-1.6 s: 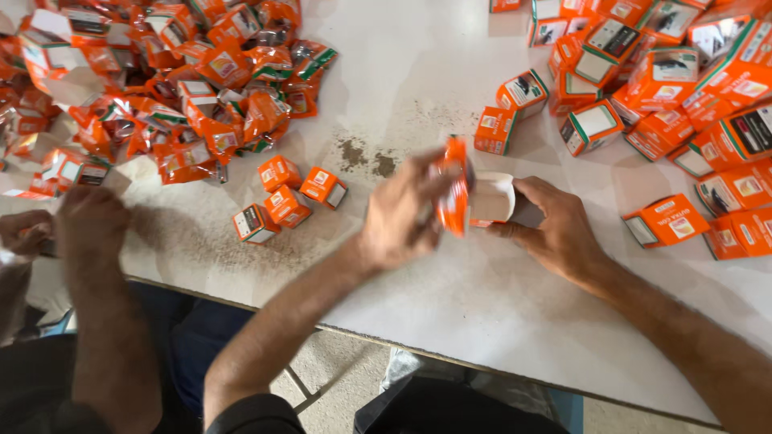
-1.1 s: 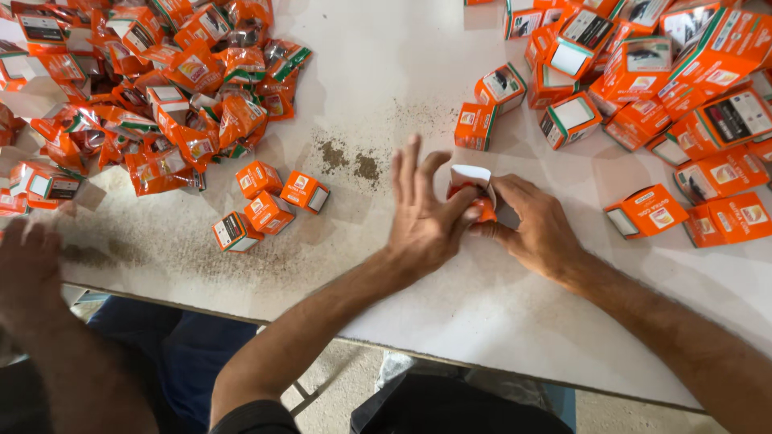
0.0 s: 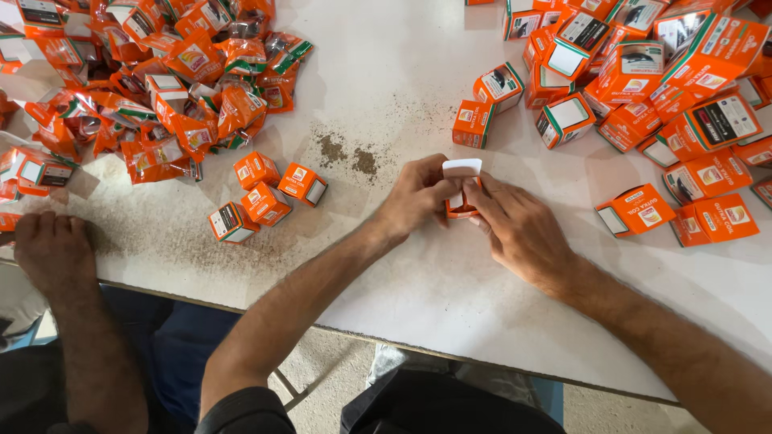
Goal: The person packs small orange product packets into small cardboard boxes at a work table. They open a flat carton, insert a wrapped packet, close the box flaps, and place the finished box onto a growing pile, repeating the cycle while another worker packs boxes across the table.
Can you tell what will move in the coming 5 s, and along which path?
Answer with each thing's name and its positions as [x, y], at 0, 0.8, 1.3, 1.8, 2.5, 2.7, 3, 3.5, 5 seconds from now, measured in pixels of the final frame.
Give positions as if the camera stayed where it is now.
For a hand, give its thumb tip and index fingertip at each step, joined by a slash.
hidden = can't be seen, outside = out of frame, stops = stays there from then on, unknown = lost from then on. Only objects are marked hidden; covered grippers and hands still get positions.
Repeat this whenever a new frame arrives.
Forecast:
small orange carton: [462, 189] [473, 203] [627, 36] [621, 38] hidden hidden hidden hidden hidden
small orange carton: hidden hidden hidden outside [460, 189] [460, 191] [461, 196] [471, 193] [464, 204]
orange wrapped packet: [276, 94] [276, 94] [276, 94] [279, 84] [282, 72] [310, 63] [408, 123] [456, 205] hidden
left hand: [457, 184]/[464, 183] [463, 222]/[469, 210] [389, 114]/[383, 88] [347, 16]/outside [293, 101]/[281, 68] [326, 102]/[308, 66] [403, 137]/[397, 95] [453, 223]/[463, 203] [459, 215]/[467, 187]
right hand: [480, 219]/[471, 185] [481, 222]/[479, 195] [499, 178]/[539, 128] [464, 224]/[462, 181] [460, 218]/[474, 171] [460, 219]/[471, 171] [460, 225]/[472, 179] [470, 233]/[478, 196] [469, 229]/[483, 204]

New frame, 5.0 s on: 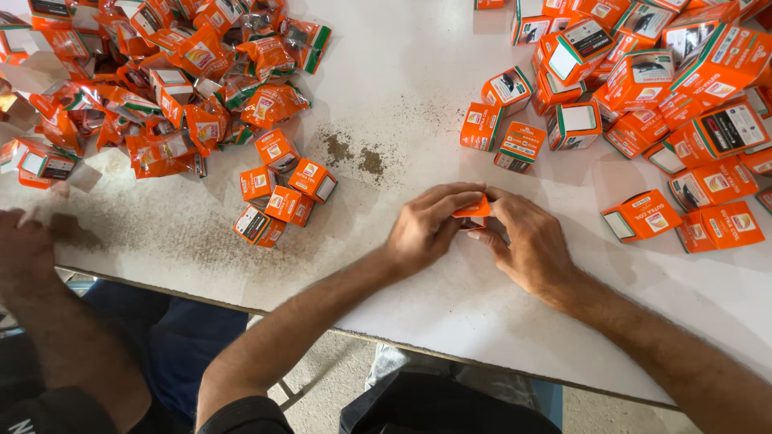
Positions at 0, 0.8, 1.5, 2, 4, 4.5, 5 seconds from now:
small orange carton: hidden hidden hidden hidden hidden [360, 132] [402, 170]
bunch of closed orange cartons: [504, 121] [504, 121] [604, 111] [573, 70] hidden hidden hidden
left hand: [467, 220]/[476, 191] [465, 237]/[467, 209] [668, 180]/[625, 77] [320, 186]/[281, 147] unknown
right hand: [475, 234]/[491, 209] [479, 231]/[485, 193] [637, 213]/[660, 165] [583, 256]/[579, 244] unknown

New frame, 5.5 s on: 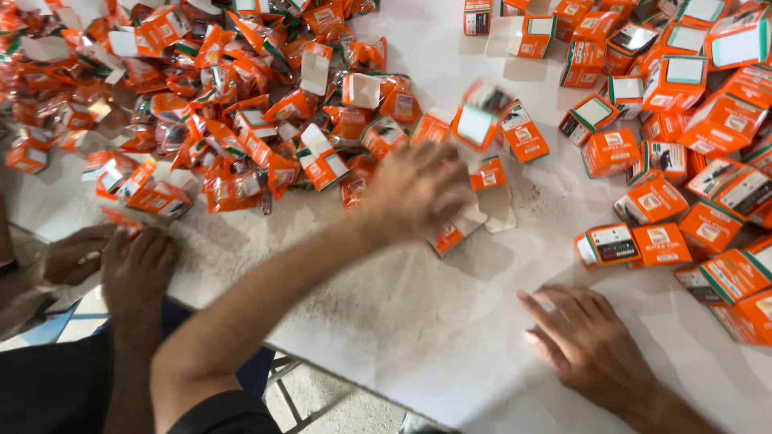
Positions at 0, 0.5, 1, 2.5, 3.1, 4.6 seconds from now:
small orange carton: [456, 229] [495, 219] [500, 235] [519, 274] [519, 266] [519, 277]
orange wrapped packet: [357, 187] [357, 187] [378, 177] [538, 319] [529, 298] [524, 310]
left hand: [457, 207]/[459, 184] [492, 258]/[481, 225] [384, 185]/[387, 151] [539, 327]/[541, 300] [529, 296]/[528, 282] [515, 287]/[519, 293]
right hand: [530, 335]/[526, 295] [496, 329]/[521, 255] [496, 298]/[513, 250] [526, 337]/[540, 291] [529, 337]/[565, 271] [532, 338]/[536, 304]

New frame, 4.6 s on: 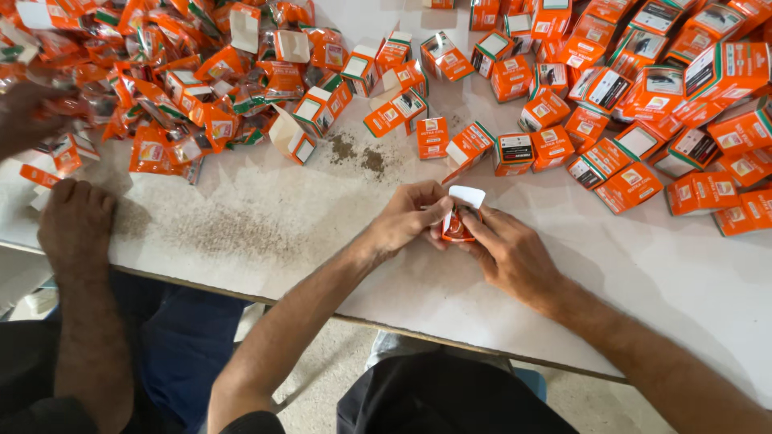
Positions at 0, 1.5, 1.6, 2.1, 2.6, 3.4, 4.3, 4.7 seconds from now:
small orange carton: [461, 217] [465, 234] [459, 224] hidden hidden hidden hidden hidden
small orange carton: [468, 147] [468, 147] [468, 147] [476, 147] [463, 224] [464, 222] [453, 234] [476, 236]
orange wrapped packet: hidden hidden hidden hidden hidden [352, 96] [417, 203] [407, 226]
left hand: [447, 205]/[452, 212] [460, 268]/[454, 248] [456, 259]/[459, 246] [478, 162]/[473, 131] [300, 96]/[291, 76] [346, 96]/[349, 77] [420, 208]/[414, 193] [406, 248]/[388, 221]
right hand: [466, 246]/[464, 213] [465, 253]/[468, 237] [472, 253]/[472, 239] [489, 214]/[500, 168] [462, 248]/[468, 203] [467, 249]/[465, 202] [455, 273]/[462, 200] [460, 258]/[471, 209]

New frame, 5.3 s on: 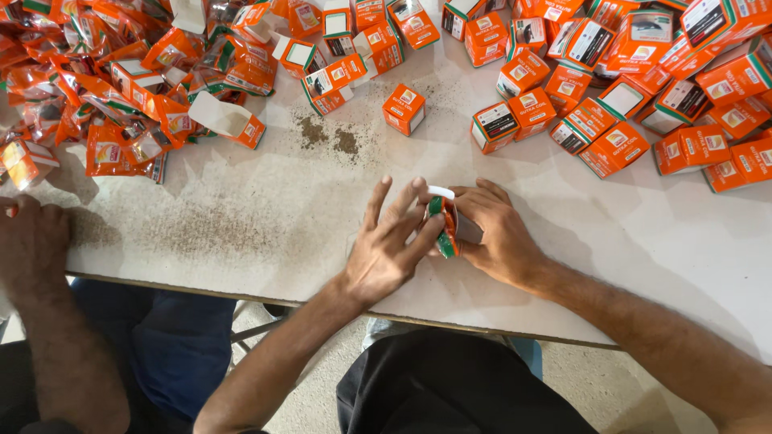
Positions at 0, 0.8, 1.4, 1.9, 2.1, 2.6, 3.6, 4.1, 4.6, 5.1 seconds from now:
small orange carton: [451, 219] [435, 210] [440, 218] [446, 224] [442, 223] hidden hidden hidden hidden hidden
orange wrapped packet: [443, 225] [434, 212] hidden hidden hidden hidden hidden hidden hidden hidden
small orange carton: [334, 82] [334, 82] [334, 82] [334, 82] [334, 82] [334, 82] [410, 211] [427, 211] [435, 205] [436, 196]
orange wrapped packet: hidden hidden hidden hidden hidden hidden [266, 54] [288, 45] [446, 219] [445, 205]
small orange carton: [404, 108] [404, 108] [404, 108] [404, 108] [404, 108] [495, 89] hidden hidden hidden hidden
small orange carton: hidden hidden hidden hidden [303, 163] [467, 131] [477, 117] stops
left hand: [435, 247]/[439, 217] [429, 221]/[440, 196] [437, 240]/[447, 207] [442, 246]/[438, 233] [444, 253]/[436, 237] [456, 83]/[465, 60] [284, 47]/[263, 24] [305, 56]/[294, 42] [431, 225]/[443, 191] [441, 199]/[429, 175]
right hand: [440, 251]/[440, 206] [446, 239]/[441, 203] [445, 238]/[461, 204] [453, 237]/[456, 219] [463, 236]/[461, 227] [439, 229]/[432, 199] [435, 231]/[441, 194] [436, 238]/[438, 191] [445, 227]/[446, 195] [445, 230]/[448, 186]

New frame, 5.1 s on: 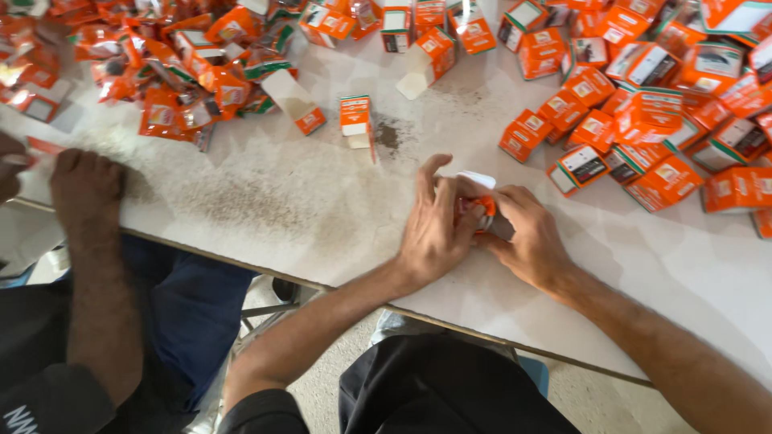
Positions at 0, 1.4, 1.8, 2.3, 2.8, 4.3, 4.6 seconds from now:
small orange carton: [479, 203] [481, 204] [484, 193] [486, 141] [488, 87] stops
small orange carton: [357, 123] [357, 123] [357, 123] [412, 124] [483, 189] [474, 197] [475, 201]
left hand: [475, 207]/[467, 183] [478, 221]/[484, 202] [473, 220]/[484, 193] [421, 140]/[417, 114] [415, 142]/[413, 147] [474, 241]/[475, 201] [474, 211]/[470, 188]
right hand: [473, 239]/[482, 196] [482, 223]/[502, 185] [496, 210]/[498, 196] [486, 207]/[503, 175] [478, 218]/[490, 169] [469, 240]/[481, 197] [468, 238]/[488, 194]

